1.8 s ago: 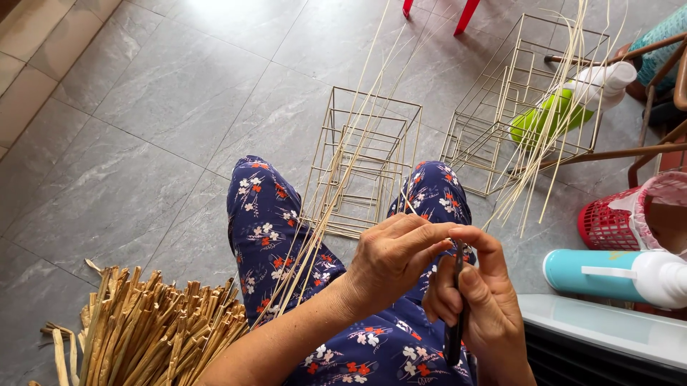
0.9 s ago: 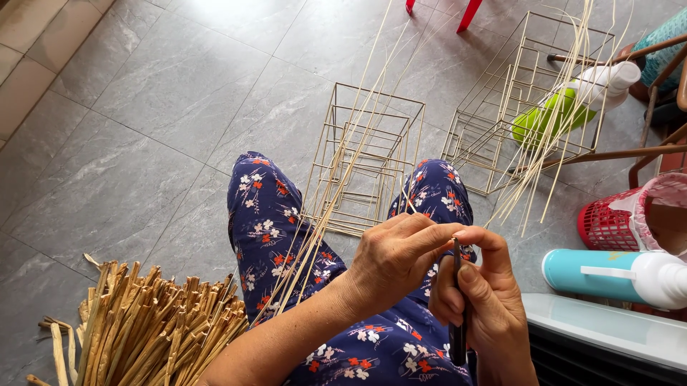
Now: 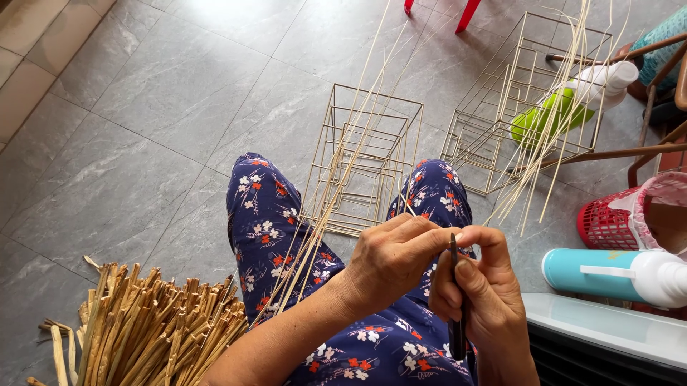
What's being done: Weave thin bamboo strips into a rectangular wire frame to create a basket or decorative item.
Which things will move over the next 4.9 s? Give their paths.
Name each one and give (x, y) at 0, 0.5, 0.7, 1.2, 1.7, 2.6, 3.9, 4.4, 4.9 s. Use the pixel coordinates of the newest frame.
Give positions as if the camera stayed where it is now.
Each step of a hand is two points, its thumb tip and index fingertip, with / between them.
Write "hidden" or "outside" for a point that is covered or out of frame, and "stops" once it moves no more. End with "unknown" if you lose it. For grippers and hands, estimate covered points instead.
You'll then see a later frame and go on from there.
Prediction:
small black-handled knife: (456, 300) (450, 292) (452, 293) (452, 291) (436, 290) (389, 239) (397, 243) (414, 227) (402, 245)
thin bamboo strip: (410, 208) (411, 209) (411, 208) (428, 224) (418, 211) (397, 223) (416, 230) (415, 233) (414, 239)
left hand: (445, 241)/(457, 230) (443, 237)/(449, 223) (441, 236)/(447, 222) (434, 236)/(429, 222) (428, 237)/(420, 235) (366, 268)/(375, 293) (388, 249)/(389, 271) (360, 276)/(361, 300) (392, 255)/(394, 270)
right hand: (467, 262)/(457, 240) (456, 253)/(450, 233) (457, 253)/(452, 235) (453, 245)/(448, 226) (429, 228)/(423, 215) (388, 251)/(398, 217) (407, 255)/(404, 230) (423, 239)/(417, 223) (412, 256)/(408, 233)

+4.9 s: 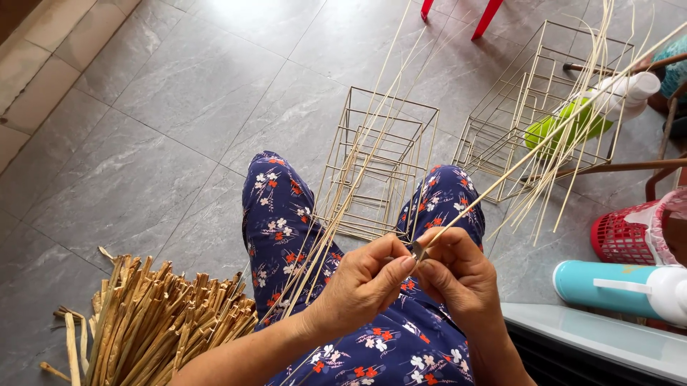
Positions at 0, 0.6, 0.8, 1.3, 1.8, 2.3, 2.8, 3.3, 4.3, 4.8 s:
small black-handled knife: (416, 250) (445, 227) (441, 225) (424, 232) (465, 205) (446, 218) (485, 241) (485, 276) (400, 288) (502, 243)
thin bamboo strip: (429, 244) (429, 251) (426, 254) (424, 242) (410, 261) (415, 258) (386, 286) (344, 294) (413, 207) (386, 124)
left hand: (407, 259)/(408, 275) (387, 279)/(385, 294) (387, 279)/(384, 295) (417, 252)/(418, 275) (389, 272)/(392, 297) (414, 257)/(415, 282) (374, 294)/(375, 320) (359, 253)/(372, 262) (405, 138)/(408, 135) (386, 87)/(389, 83)
right hand: (426, 261)/(423, 238) (446, 243)/(441, 229) (449, 239)/(443, 224) (438, 241)/(433, 225) (467, 218)/(462, 204) (447, 232)/(439, 217) (486, 207)/(478, 196) (482, 217)/(470, 209) (406, 290)/(386, 273) (386, 271)/(369, 260)

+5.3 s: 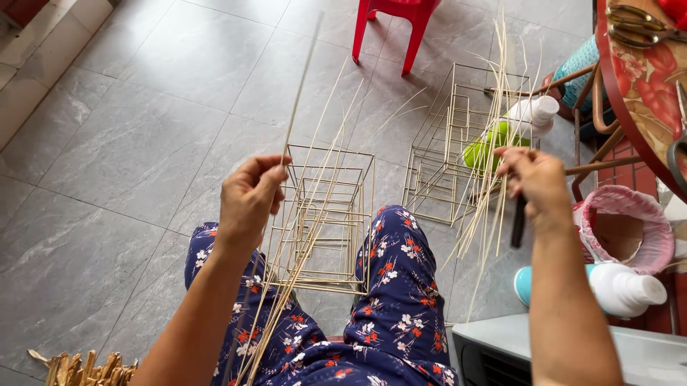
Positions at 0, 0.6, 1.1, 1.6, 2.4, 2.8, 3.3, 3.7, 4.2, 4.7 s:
small black-handled knife: (520, 212) (511, 177) (397, 284) (325, 301) (323, 358) stops
thin bamboo strip: (283, 161) (269, 267) (255, 302) (172, 356) (170, 360) (170, 358) stops
left hand: (278, 169)/(286, 162) (259, 280)/(267, 266) (269, 300)/(279, 281) (279, 296)/(274, 286) (282, 310)/(278, 297) (283, 312)/(280, 298) (279, 306)/(278, 295) (282, 312)/(277, 301) stops
right hand: (506, 154)/(496, 157) (493, 155)/(493, 156) (390, 248)/(376, 238) (315, 291)/(298, 268) (327, 314)/(305, 283) (324, 315)/(302, 288) stops

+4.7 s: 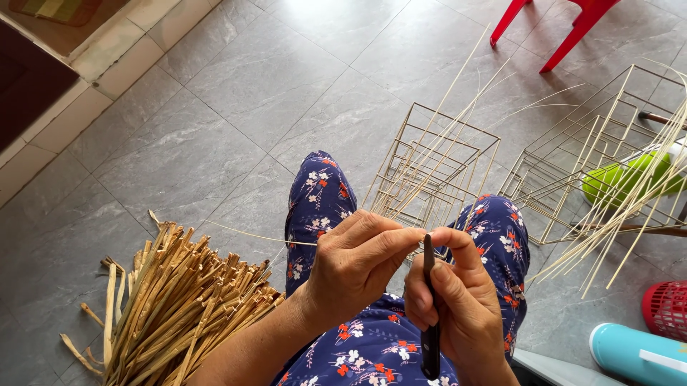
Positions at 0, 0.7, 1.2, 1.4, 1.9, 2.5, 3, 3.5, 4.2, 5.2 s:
small black-handled knife: (429, 306) (428, 298) (425, 294) (425, 304) (377, 303) (411, 282) (367, 292) (620, 240) (621, 230) (461, 305)
thin bamboo strip: (311, 244) (310, 246) (403, 235) (296, 245) (436, 202) (460, 182) (383, 139) (308, 51) (274, 156) hidden
left hand: (415, 243)/(420, 230) (414, 243)/(419, 228) (403, 237)/(409, 205) (433, 237)/(431, 220) (495, 168)/(453, 173) (432, 198)/(429, 196) (423, 34)/(424, 32) (313, 80)/(315, 65) (285, 180)/(281, 166) (382, 215)/(378, 220)
right hand: (444, 263)/(428, 238) (443, 256)/(430, 237) (433, 241)/(421, 225) (430, 240)/(414, 223) (358, 241)/(357, 253) (403, 211)/(392, 207) (341, 254)/(324, 247) (643, 172)/(622, 176) (644, 165)/(636, 166) (454, 274)/(439, 265)

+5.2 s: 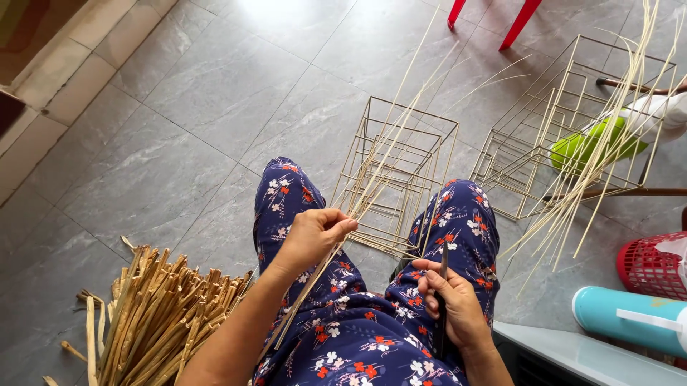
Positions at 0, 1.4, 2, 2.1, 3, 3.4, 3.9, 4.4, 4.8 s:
small black-handled knife: (442, 300) (538, 267) (575, 275) (573, 282) (426, 290) (415, 291) outside (599, 316) (473, 278)
thin bamboo strip: (349, 220) (543, 221) (585, 192) (579, 203) hidden hidden hidden hidden hidden
thin bamboo strip: hidden hidden hidden hidden (352, 245) (393, 192) outside hidden hidden
left hand: (354, 222)/(351, 227) (384, 214)/(386, 200) (342, 228)/(340, 221) (344, 231)/(339, 227) (366, 226)/(359, 232) (391, 209)/(390, 212) (344, 235)/(342, 226) (340, 240)/(329, 228) (343, 239)/(336, 239)
right hand: (432, 271)/(417, 263) (532, 216)/(522, 210) (579, 207)/(576, 206) (579, 213)/(580, 209) (406, 268)/(393, 261) (399, 264)/(386, 268) outside (630, 252)/(625, 234) (453, 249)/(448, 234)

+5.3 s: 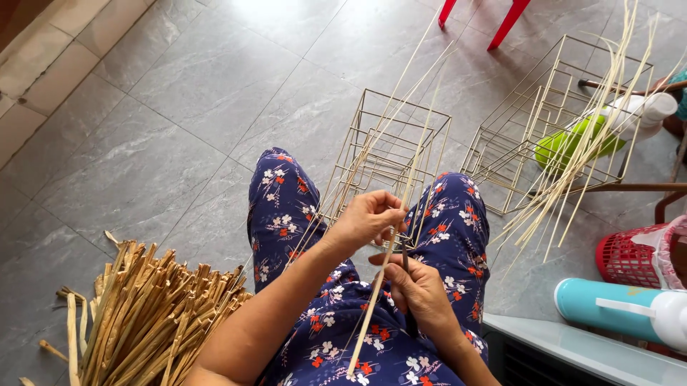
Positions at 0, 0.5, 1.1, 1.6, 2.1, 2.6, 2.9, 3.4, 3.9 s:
small black-handled knife: (408, 289) (407, 275) (506, 181) (499, 196) (575, 351) (486, 290) (570, 252) (603, 187) (510, 270)
long flat bamboo strip: (401, 214) (407, 162) (431, 153) (415, 169) (299, 74) (431, 156) (574, 213) (576, 191) hidden
left hand: (402, 212)/(402, 212) (408, 141)/(409, 121) (430, 149)/(440, 146) (412, 131)/(421, 131) (280, 52)/(287, 51) (423, 134)/(427, 131) (406, 170)/(408, 152) (320, 214)/(319, 202) (325, 224)/(315, 222)
right hand: (392, 264)/(376, 262) (388, 271)/(382, 280) (497, 137)/(488, 124) (485, 167)/(482, 172) (561, 348)/(572, 345) (476, 280)/(464, 266) (575, 198)/(563, 202) (588, 183)/(591, 193) (498, 216)/(499, 203)

